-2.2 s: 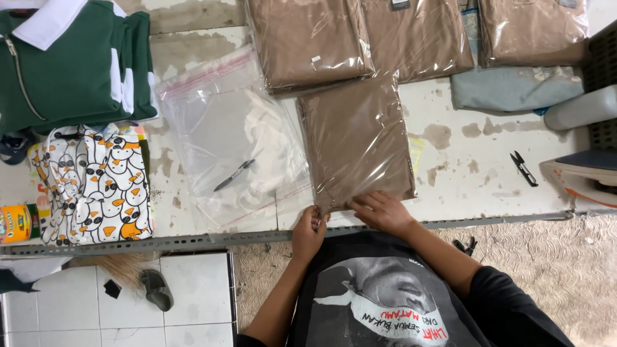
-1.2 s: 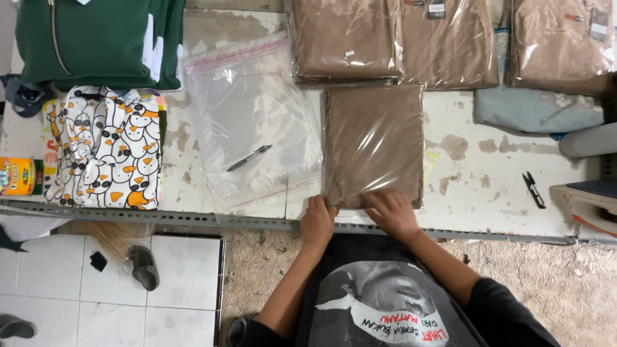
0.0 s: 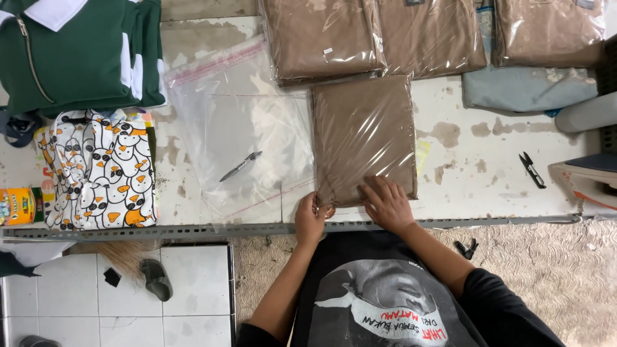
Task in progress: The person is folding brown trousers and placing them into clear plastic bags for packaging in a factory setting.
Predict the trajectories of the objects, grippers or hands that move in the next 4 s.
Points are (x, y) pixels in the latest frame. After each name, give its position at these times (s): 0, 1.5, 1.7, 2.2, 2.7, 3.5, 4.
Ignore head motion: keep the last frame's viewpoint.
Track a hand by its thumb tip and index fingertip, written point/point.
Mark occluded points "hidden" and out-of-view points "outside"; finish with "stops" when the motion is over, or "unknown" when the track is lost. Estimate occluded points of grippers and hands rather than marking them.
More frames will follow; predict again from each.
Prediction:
left hand: (328, 205)/(315, 193) (318, 210)/(307, 203) (311, 214)/(302, 203) (310, 214)/(303, 205) (325, 218)/(315, 212) (327, 210)/(318, 203) (320, 210)/(309, 198)
right hand: (365, 199)/(362, 185) (407, 221)/(406, 209) (412, 220)/(412, 212) (417, 216)/(418, 218) (393, 216)/(399, 214) (374, 217)/(384, 189) (390, 208)/(398, 183)

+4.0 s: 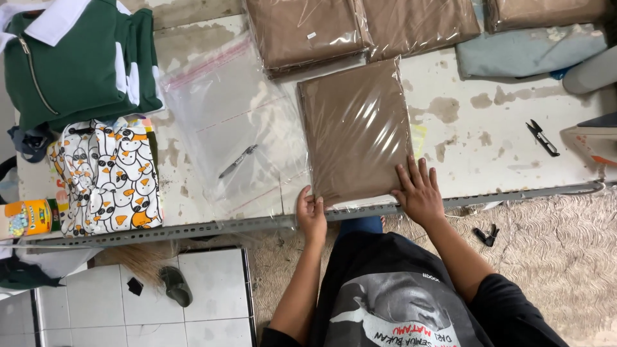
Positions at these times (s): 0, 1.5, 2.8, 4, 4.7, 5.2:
left hand: (320, 199)/(308, 188) (324, 201)/(321, 201) (350, 210)/(337, 206) (349, 221)/(346, 216) stops
right hand: (391, 192)/(398, 165) (414, 183)/(427, 162) (431, 171)/(435, 157) (356, 220)/(354, 217) (344, 220)/(342, 215) (344, 219)/(345, 216)

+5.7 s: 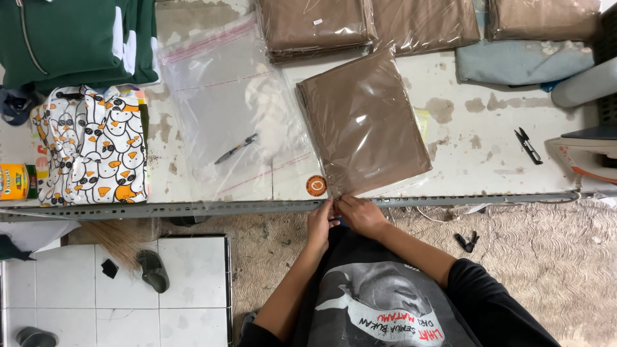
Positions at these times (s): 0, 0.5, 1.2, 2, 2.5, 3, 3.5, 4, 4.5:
left hand: (333, 198)/(337, 205) (342, 207)/(340, 204) (341, 208)/(333, 204) (377, 183)/(394, 168) (376, 188)/(394, 170) (377, 211)/(389, 175) (380, 213)/(377, 194) (374, 201)/(373, 192) (371, 208)/(374, 193)
right hand: (339, 209)/(341, 209) (456, 221)/(459, 223) (408, 209)/(404, 194) (386, 202)/(382, 197) (386, 195)/(383, 193) (384, 197)/(382, 194) (384, 200)/(381, 195) (387, 202)/(383, 198) (383, 207)/(391, 208)

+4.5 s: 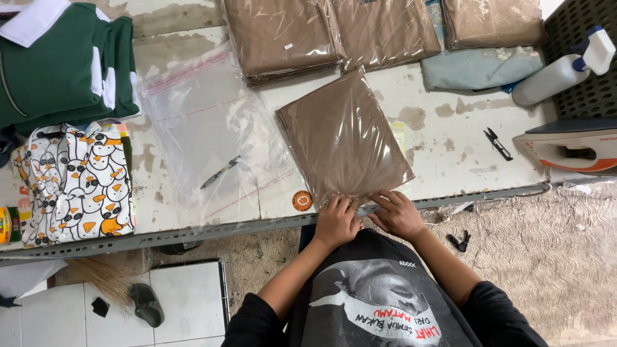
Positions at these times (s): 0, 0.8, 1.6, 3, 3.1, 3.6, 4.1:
left hand: (356, 214)/(357, 200) (353, 196)/(353, 190) (349, 201)/(357, 187) (358, 223)/(365, 193) (360, 222)/(366, 194) (359, 216)/(365, 192) (360, 212)/(365, 190)
right hand: (367, 213)/(376, 212) (370, 186)/(370, 182) (393, 187)/(377, 176) (381, 212)/(374, 207) (379, 212)/(373, 207) (371, 198)/(372, 197) (369, 196)/(373, 186)

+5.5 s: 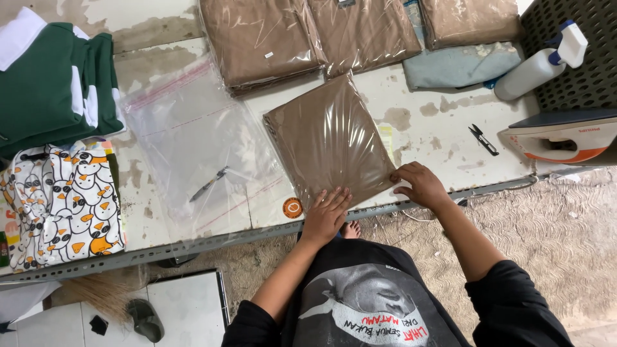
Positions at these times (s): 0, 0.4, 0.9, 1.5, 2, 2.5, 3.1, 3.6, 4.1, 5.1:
left hand: (346, 212)/(352, 194) (347, 213)/(353, 195) (346, 212)/(352, 194) (346, 212)/(353, 194) (345, 213)/(352, 195) (316, 229)/(325, 210) (324, 224)/(322, 216) (314, 226)/(319, 219) (321, 233)/(320, 224) (323, 210)/(325, 201)
right hand: (392, 191)/(394, 181) (397, 186)/(397, 185) (394, 178)/(397, 177) (409, 162)/(422, 144) (360, 205)/(357, 182) (341, 216)/(340, 207) (339, 222)/(340, 221) (338, 220)/(342, 221) (339, 223)/(342, 225) (334, 219)/(335, 219)

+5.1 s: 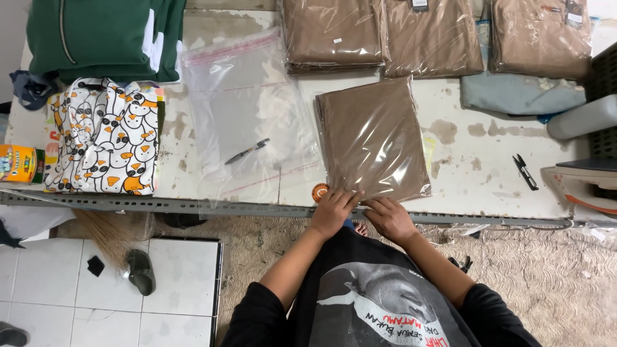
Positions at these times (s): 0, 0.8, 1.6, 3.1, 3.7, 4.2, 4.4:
left hand: (356, 202)/(360, 193) (350, 219)/(350, 206) (345, 214)/(346, 211) (356, 215)/(357, 204) (357, 209)/(355, 210) (354, 200)/(350, 211) (361, 205)/(352, 208)
right hand: (365, 213)/(365, 213) (366, 211)/(365, 212) (380, 205)/(380, 205) (370, 212)/(372, 213) (370, 203)/(375, 206) (367, 207)/(371, 192) (368, 205)/(375, 182)

